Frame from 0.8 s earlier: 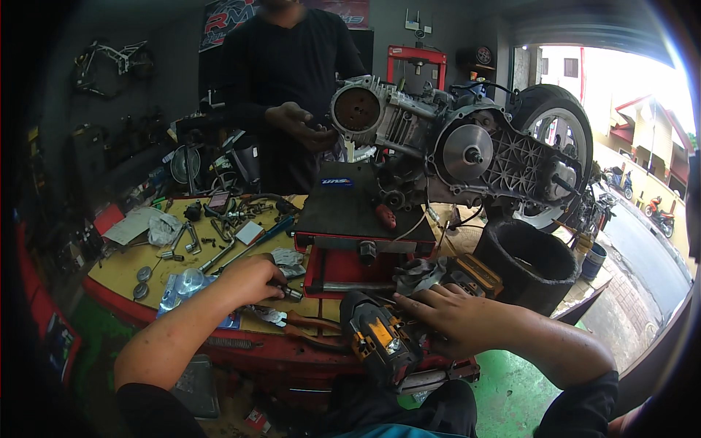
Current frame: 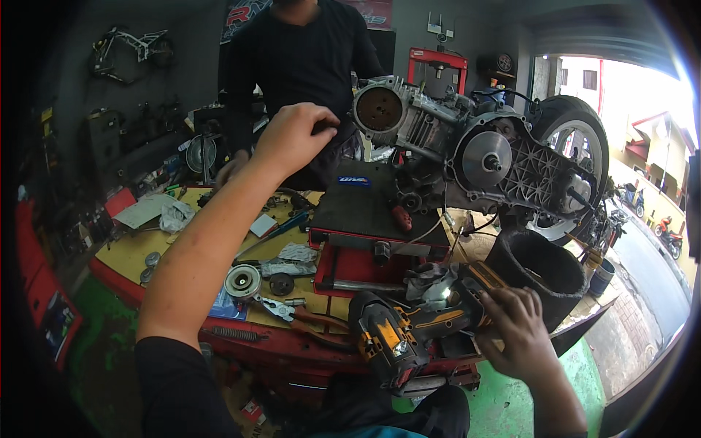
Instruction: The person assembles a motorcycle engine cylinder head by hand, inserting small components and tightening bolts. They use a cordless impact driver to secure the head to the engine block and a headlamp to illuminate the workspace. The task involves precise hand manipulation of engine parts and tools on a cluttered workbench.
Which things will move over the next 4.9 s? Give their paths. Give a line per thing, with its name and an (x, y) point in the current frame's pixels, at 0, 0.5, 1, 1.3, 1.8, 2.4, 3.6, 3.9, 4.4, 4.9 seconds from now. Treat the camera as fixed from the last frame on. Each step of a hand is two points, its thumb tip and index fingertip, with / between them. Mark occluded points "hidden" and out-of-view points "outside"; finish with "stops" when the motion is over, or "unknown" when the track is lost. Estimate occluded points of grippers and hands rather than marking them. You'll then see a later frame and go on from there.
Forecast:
left hand: (333, 131)/(333, 119) (372, 117)/(369, 96) (376, 122)/(375, 91) (377, 123)/(377, 92) (377, 123)/(375, 99) (371, 114)/(371, 89) (370, 105)/(375, 84) (373, 128)/(371, 86) (375, 128)/(385, 87) (373, 125)/(382, 84)
right hand: (482, 339)/(486, 298) (473, 350)/(488, 318) (467, 347)/(483, 324) (470, 347)/(484, 325) (471, 347)/(484, 326) (471, 345)/(485, 325) (424, 145)/(423, 116) (403, 119)/(410, 69) (402, 117)/(405, 78) (407, 108)/(408, 85)

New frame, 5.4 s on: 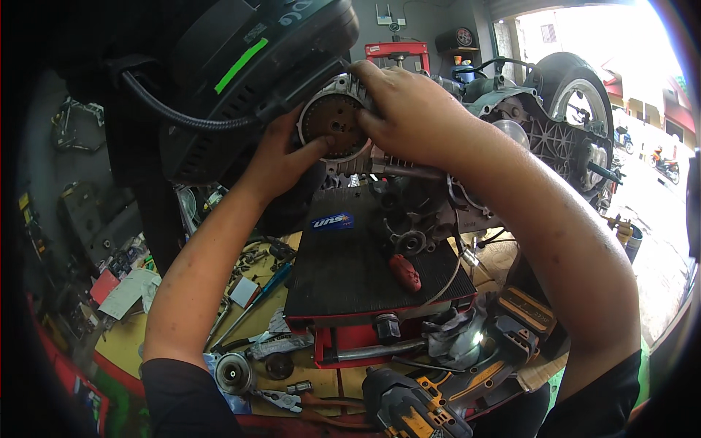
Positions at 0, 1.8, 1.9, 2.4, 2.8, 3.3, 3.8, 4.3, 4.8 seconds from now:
brown round cam sprocket: (335, 126) (337, 120) (341, 123) (342, 121) (344, 120) (353, 116) (347, 118) (342, 120) (348, 120)
red-handled screwdriver: (405, 273) (405, 273) (405, 273) (405, 273) (405, 273) (405, 273) (408, 232) (409, 179) (409, 116)
left hand: (327, 147)/(326, 89) (349, 135)/(332, 86) (348, 134)/(333, 87) (348, 145)/(326, 96) (355, 148)/(329, 99) (360, 117)/(337, 74) (353, 121)/(330, 67) (332, 134)/(332, 79) (335, 133)/(333, 79)
right hand: (369, 111)/(370, 84) (367, 131)/(358, 66) (370, 129)/(358, 65) (373, 128)/(367, 79) (371, 123)/(367, 70) (363, 99)/(364, 61) (366, 318)/(383, 312) (406, 259)/(429, 241) (429, 124)/(417, 100)

